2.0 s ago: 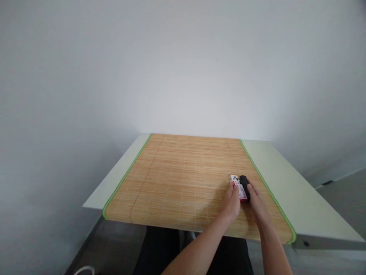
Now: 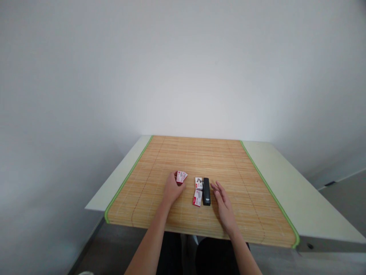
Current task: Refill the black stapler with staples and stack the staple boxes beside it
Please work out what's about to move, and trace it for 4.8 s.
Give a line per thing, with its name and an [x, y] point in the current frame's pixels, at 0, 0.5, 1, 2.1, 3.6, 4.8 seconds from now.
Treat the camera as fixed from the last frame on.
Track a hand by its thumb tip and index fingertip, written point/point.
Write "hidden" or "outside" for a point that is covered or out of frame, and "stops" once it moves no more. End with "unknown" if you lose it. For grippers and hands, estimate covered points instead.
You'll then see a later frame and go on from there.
small white staple box with black picture: [198, 183] [198, 183] [199, 182] [195, 172] stops
red staple box with white label: [180, 177] [170, 195] stops
white and red sliding staple box: [197, 198] [197, 198] [197, 198] [206, 206] [206, 206] [203, 206]
left hand: [183, 182]/[179, 173] [175, 199]/[167, 188] [198, 188]/[201, 180] [205, 209]/[205, 198] [203, 203]/[201, 189] [200, 211]/[200, 202]
right hand: [218, 192]/[217, 182] [215, 193]/[216, 183] [211, 195]/[213, 183] [210, 190]/[205, 182] [225, 184]/[223, 180] [212, 212]/[212, 209]

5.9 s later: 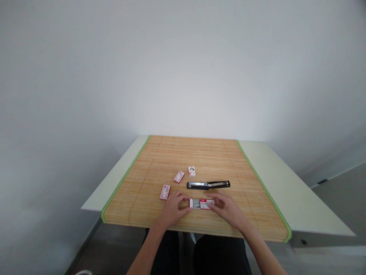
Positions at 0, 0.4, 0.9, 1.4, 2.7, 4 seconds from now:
white and red sliding staple box: [204, 204] [195, 204] [195, 203] [203, 203] stops
silver strip of staples: [196, 204] [195, 204] [196, 201] [207, 202] hidden hidden
right hand: [210, 205]/[207, 198] [199, 206]/[197, 205] [199, 202]/[197, 202] [212, 205]/[206, 201] [209, 209]/[207, 202] [208, 210]/[205, 202]

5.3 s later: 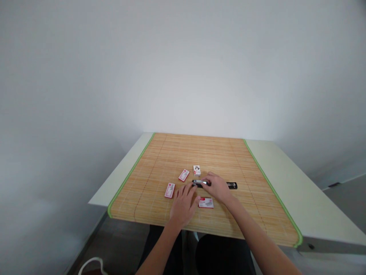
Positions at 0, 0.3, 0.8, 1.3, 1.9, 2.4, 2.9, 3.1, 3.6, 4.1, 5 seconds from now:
black stapler: [210, 184] [210, 184] [213, 185] [209, 183] [203, 181] [201, 182] [212, 183] [214, 188] [212, 192] stops
white and red sliding staple box: [206, 202] [206, 202] [206, 202] [206, 202] [206, 202] [205, 202] [194, 194] [196, 193] [201, 196] [205, 199] [205, 198]
left hand: [198, 198]/[200, 187] [200, 199]/[200, 187] [199, 198]/[199, 185] [199, 198]/[199, 185] [198, 198]/[199, 185] [202, 205]/[200, 189] [199, 201]/[192, 198] [198, 203]/[195, 186] [201, 204]/[204, 187] [205, 207]/[207, 190] [180, 199]/[179, 185]
right hand: [202, 183]/[202, 182] [201, 183]/[201, 182] [233, 189]/[232, 179] [221, 181]/[219, 175] [203, 182]/[198, 177] [201, 184]/[196, 177] [215, 187]/[210, 176] [217, 195]/[216, 183] [216, 207]/[215, 197] [216, 209]/[216, 201] [216, 209]/[217, 194]

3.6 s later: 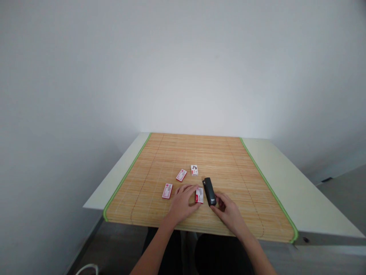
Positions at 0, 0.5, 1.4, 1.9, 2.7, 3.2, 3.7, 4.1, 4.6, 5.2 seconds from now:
red staple box with white label: [167, 191] [167, 191] [174, 193] [204, 197] [206, 199] [208, 202] stops
red staple box with white label: [181, 175] [181, 175] [181, 175] [181, 175] [181, 175] [181, 175] [182, 187] [179, 206] [194, 194] [205, 196]
white and red sliding staple box: [199, 196] [203, 198] [207, 204] stops
left hand: [199, 204]/[201, 187] [203, 207]/[205, 190] [178, 199]/[176, 186] [209, 211]/[205, 190] [209, 212]/[206, 190] [179, 184]/[182, 169] [184, 196]/[189, 180] [180, 221]/[186, 191] [200, 208]/[196, 188] [214, 210]/[208, 192]

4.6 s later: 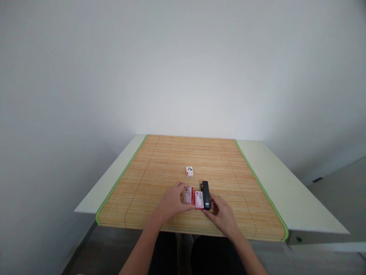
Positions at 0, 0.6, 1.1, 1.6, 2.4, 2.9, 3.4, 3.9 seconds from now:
black stapler: [206, 195] [206, 194] [205, 195] [206, 195] [207, 195] [230, 190] [241, 188] [241, 187]
small white staple box with black picture: [189, 171] [189, 171] [189, 171] [195, 177] [198, 185] [220, 181] [230, 178] [230, 179]
red staple box with white label: [189, 196] [200, 198] [199, 198] [199, 198] [201, 198] [225, 194] [236, 191] [237, 190]
left hand: [194, 210]/[191, 190] [209, 212]/[203, 194] [192, 183]/[189, 172] [196, 175]/[197, 169] [196, 191]/[197, 186] [223, 188]/[221, 182] [236, 194]/[231, 178] [235, 192]/[231, 178]
right hand: [206, 210]/[208, 195] [207, 210]/[207, 195] [205, 211]/[208, 192] [205, 211]/[211, 189] [205, 210]/[207, 200] [230, 205]/[230, 201] [242, 202]/[240, 195] [241, 201]/[239, 193]

